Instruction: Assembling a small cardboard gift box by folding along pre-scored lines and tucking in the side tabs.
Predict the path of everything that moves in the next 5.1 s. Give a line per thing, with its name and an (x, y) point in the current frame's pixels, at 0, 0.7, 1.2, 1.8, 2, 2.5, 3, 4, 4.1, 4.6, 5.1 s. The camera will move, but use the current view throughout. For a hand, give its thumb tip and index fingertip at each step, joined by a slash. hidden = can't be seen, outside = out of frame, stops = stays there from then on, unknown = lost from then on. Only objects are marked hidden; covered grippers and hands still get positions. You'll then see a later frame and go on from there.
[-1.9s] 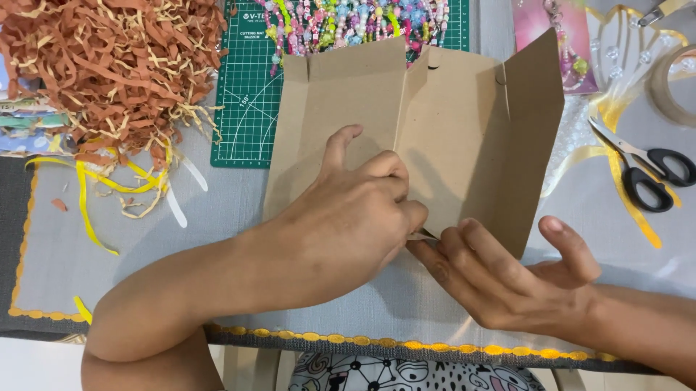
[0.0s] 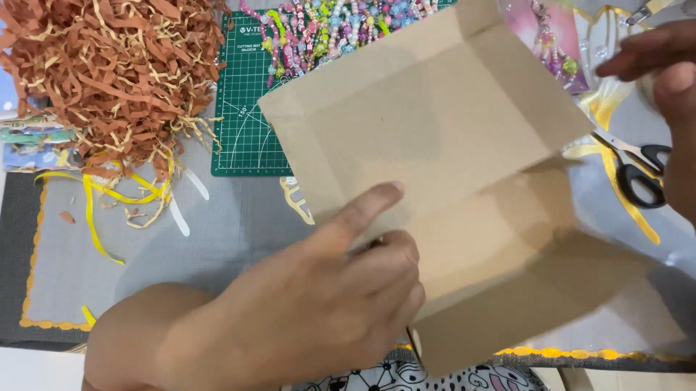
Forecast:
brown cardboard gift box: (451, 190) (424, 123) (412, 124) (395, 129) (394, 129) (387, 138) (379, 126) (387, 123) (387, 123) (392, 117) (383, 124)
left hand: (393, 277)/(385, 273) (337, 109)/(338, 125) (421, 290)/(476, 239) (394, 260)/(395, 251) (354, 258)/(368, 255) (354, 237)/(366, 231) (367, 228)/(414, 217) (437, 200)/(425, 198) (438, 197)/(429, 197) (392, 180)/(393, 174) (360, 216)/(350, 200)

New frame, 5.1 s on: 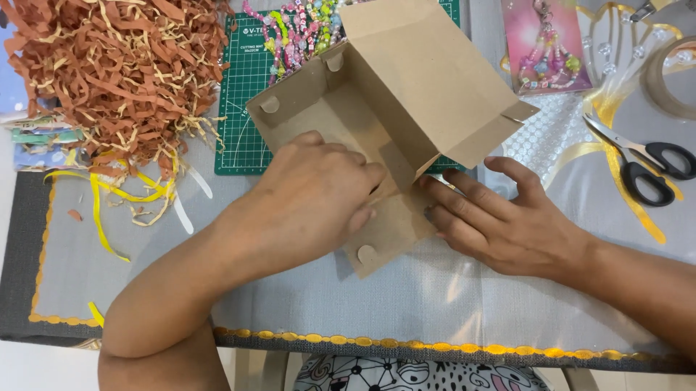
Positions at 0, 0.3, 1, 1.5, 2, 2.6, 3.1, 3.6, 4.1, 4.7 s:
brown cardboard gift box: (389, 125) (390, 123) (398, 133) (408, 135) (415, 138) (413, 137) (413, 138) (413, 139) (413, 140) (420, 142)
left hand: (366, 216)/(356, 200) (414, 223)/(392, 172) (416, 199)/(399, 214) (434, 207)/(434, 214) (438, 213)/(448, 204) (436, 218)/(441, 221) (440, 220)/(435, 223) (434, 222)/(450, 213) (436, 223)/(453, 209) (444, 241)/(446, 229)
right hand: (444, 222)/(438, 208) (437, 224)/(430, 192) (448, 211)/(457, 214) (457, 236)/(442, 212) (468, 238)/(449, 217) (465, 232)/(451, 218) (466, 230)/(454, 221) (479, 235)/(479, 245) (479, 257)/(466, 233) (471, 260)/(465, 240)

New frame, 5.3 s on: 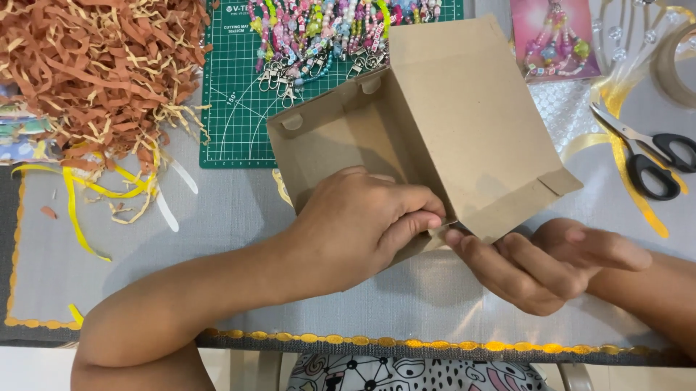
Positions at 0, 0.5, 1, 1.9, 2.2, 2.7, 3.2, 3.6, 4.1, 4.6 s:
brown cardboard gift box: (419, 141) (412, 147) (422, 154) (415, 142) (469, 101) (480, 92) (480, 95) (480, 94) (490, 95) (508, 91)
left hand: (433, 215)/(435, 221) (437, 223)/(434, 222) (429, 229)/(429, 232) (433, 229)/(440, 197) (412, 238)/(439, 158) (393, 193)/(409, 197) (409, 237)/(413, 215) (398, 219)/(409, 213) (427, 210)/(424, 210) (437, 206)/(433, 211)
right hand: (444, 231)/(466, 242) (453, 238)/(461, 223) (450, 248)/(452, 245) (429, 225)/(450, 216) (470, 177)/(478, 188) (498, 151)/(488, 175) (451, 201)/(453, 206) (445, 206)/(435, 208) (476, 211)/(460, 224) (477, 210)/(469, 219)

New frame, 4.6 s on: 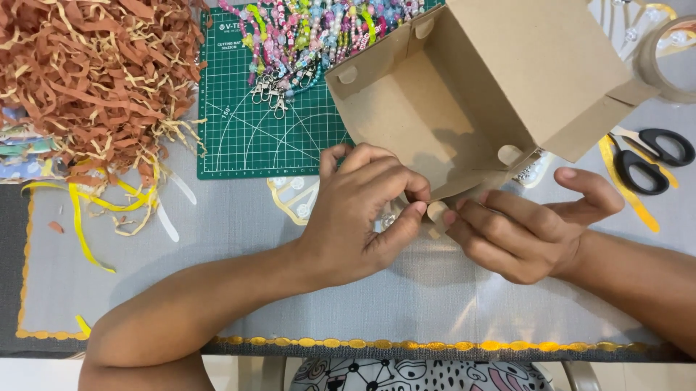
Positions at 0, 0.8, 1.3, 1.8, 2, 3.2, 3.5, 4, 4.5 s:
brown cardboard gift box: (484, 92) (482, 92) (481, 91) (481, 92) (469, 93) (438, 129) (407, 148) (408, 146) (399, 139)
left hand: (421, 205)/(418, 210) (430, 202)/(432, 202) (426, 197)/(433, 203) (441, 226)/(438, 203) (432, 210)/(431, 209) (317, 111)/(325, 56) (286, 75)/(298, 61) (323, 74)/(357, 69) (328, 89)/(306, 116)
right hand: (461, 208)/(455, 218) (469, 206)/(451, 205) (467, 218)/(452, 212) (469, 229)/(450, 211) (474, 228)/(441, 201) (494, 216)/(464, 223) (518, 211)/(495, 236) (519, 76)/(481, 100) (476, 78)/(516, 101)

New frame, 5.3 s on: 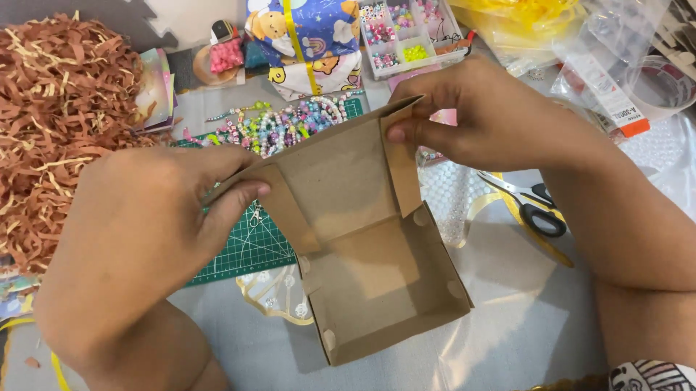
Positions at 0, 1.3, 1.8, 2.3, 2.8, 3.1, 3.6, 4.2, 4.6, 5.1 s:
brown cardboard gift box: (364, 228) (376, 238) (367, 215) (350, 213) (382, 215) (387, 216) (378, 222) (362, 228) (348, 222) (334, 216)
left hand: (254, 189)/(232, 192) (267, 209)/(302, 176) (275, 152)/(300, 123) (245, 146)/(273, 123) (300, 160)/(281, 104) (289, 170)/(278, 177) (289, 189)/(273, 190) (330, 171)/(313, 186) (316, 177)/(290, 170) (303, 136)/(303, 135)
right hand: (393, 132)/(397, 140) (441, 121)/(408, 116) (465, 104)/(392, 83) (430, 94)/(376, 99) (438, 89)/(378, 102) (460, 110)/(383, 115) (411, 173)/(373, 127) (387, 170)/(375, 159) (404, 185)/(382, 137) (417, 144)/(434, 97)

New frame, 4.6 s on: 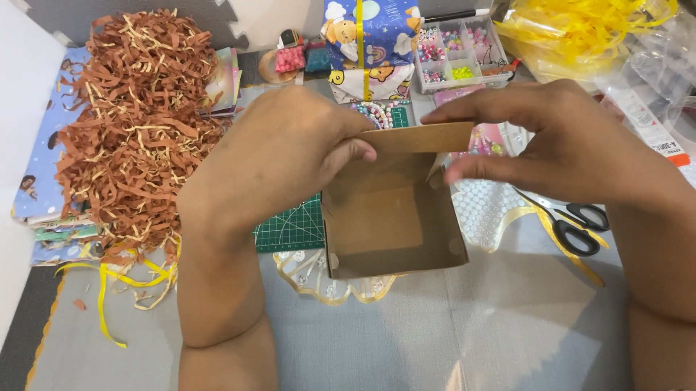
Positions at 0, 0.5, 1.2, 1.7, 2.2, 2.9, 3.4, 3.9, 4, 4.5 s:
brown cardboard gift box: (394, 201) (385, 192) (409, 205) (401, 203) (396, 206) (375, 230) (378, 220) (374, 231) (380, 233) (381, 229)
left hand: (371, 157)/(348, 149) (372, 114)/(376, 110) (426, 130)/(416, 135) (437, 120)/(425, 124) (429, 125)/(421, 143) (433, 261)/(430, 270) (437, 250)/(433, 248) (437, 267)/(442, 271) stops
right hand: (450, 172)/(435, 128) (465, 138)/(488, 95) (454, 131)/(458, 124) (461, 122)/(459, 119) (438, 127)/(452, 123) (456, 251)/(468, 251) (462, 235)/(471, 233) (468, 267)/(474, 261) (468, 271)/(477, 265) (462, 262)/(475, 257)

